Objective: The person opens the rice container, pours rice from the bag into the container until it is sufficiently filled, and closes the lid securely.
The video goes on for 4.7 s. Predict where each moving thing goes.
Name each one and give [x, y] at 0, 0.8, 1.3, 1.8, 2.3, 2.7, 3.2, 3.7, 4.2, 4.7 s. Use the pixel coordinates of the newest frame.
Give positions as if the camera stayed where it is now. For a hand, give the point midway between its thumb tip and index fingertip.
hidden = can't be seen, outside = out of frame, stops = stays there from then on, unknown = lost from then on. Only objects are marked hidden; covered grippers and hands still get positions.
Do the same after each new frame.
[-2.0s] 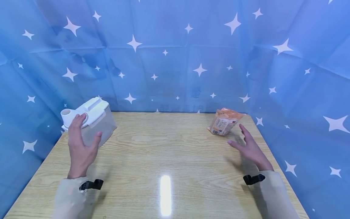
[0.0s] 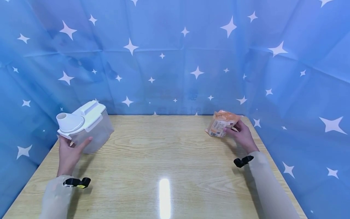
translucent rice container with white lid: [88, 127] [94, 127] [102, 128] [109, 129] [115, 130] [119, 131] [129, 132] [136, 133] [141, 135] [147, 135]
left hand: [83, 132] [90, 133] [98, 133] [105, 134] [110, 136] [116, 137] [124, 139] [131, 140] [136, 140] [141, 142]

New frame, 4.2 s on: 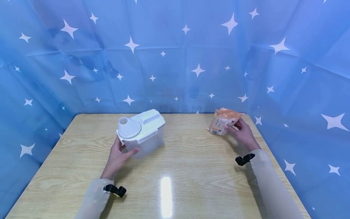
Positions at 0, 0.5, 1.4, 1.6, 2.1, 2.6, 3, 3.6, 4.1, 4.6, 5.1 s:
translucent rice container with white lid: [142, 133] [148, 134] [162, 136] [165, 136] [173, 137] stops
left hand: [137, 139] [143, 140] [155, 141] [159, 141] [166, 140] [168, 140] unknown

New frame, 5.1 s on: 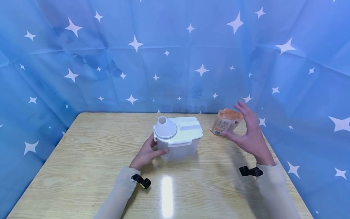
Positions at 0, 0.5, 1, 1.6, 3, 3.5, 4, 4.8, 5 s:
right hand: [233, 120] [217, 127] [199, 136] [187, 144] [183, 143] [185, 143] [184, 141] stops

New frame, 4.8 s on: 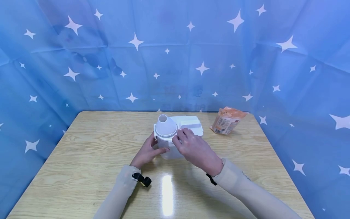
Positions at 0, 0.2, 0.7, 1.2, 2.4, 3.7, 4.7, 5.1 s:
right hand: [184, 139] [183, 139] [185, 144] [185, 144] [195, 122] [205, 122] stops

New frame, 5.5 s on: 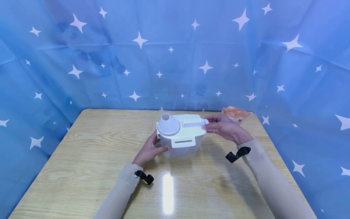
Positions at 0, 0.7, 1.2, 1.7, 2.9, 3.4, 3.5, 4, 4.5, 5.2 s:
right hand: [208, 123] [205, 120] [201, 121] [203, 123] [201, 134] [202, 134] [202, 135] [201, 139] [197, 143] [197, 138]

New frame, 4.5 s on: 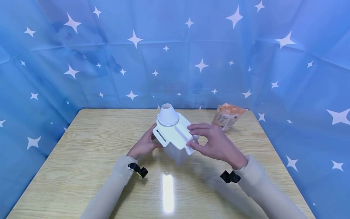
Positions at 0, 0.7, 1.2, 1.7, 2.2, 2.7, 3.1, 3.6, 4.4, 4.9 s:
left hand: [169, 134] [168, 134] [171, 136] [170, 135] [171, 133] [169, 137] [174, 142] [171, 139] [170, 137] [169, 140]
right hand: [192, 140] [192, 136] [193, 138] [188, 140] [186, 142] [192, 140] [191, 139] [188, 140] [185, 139] [195, 114]

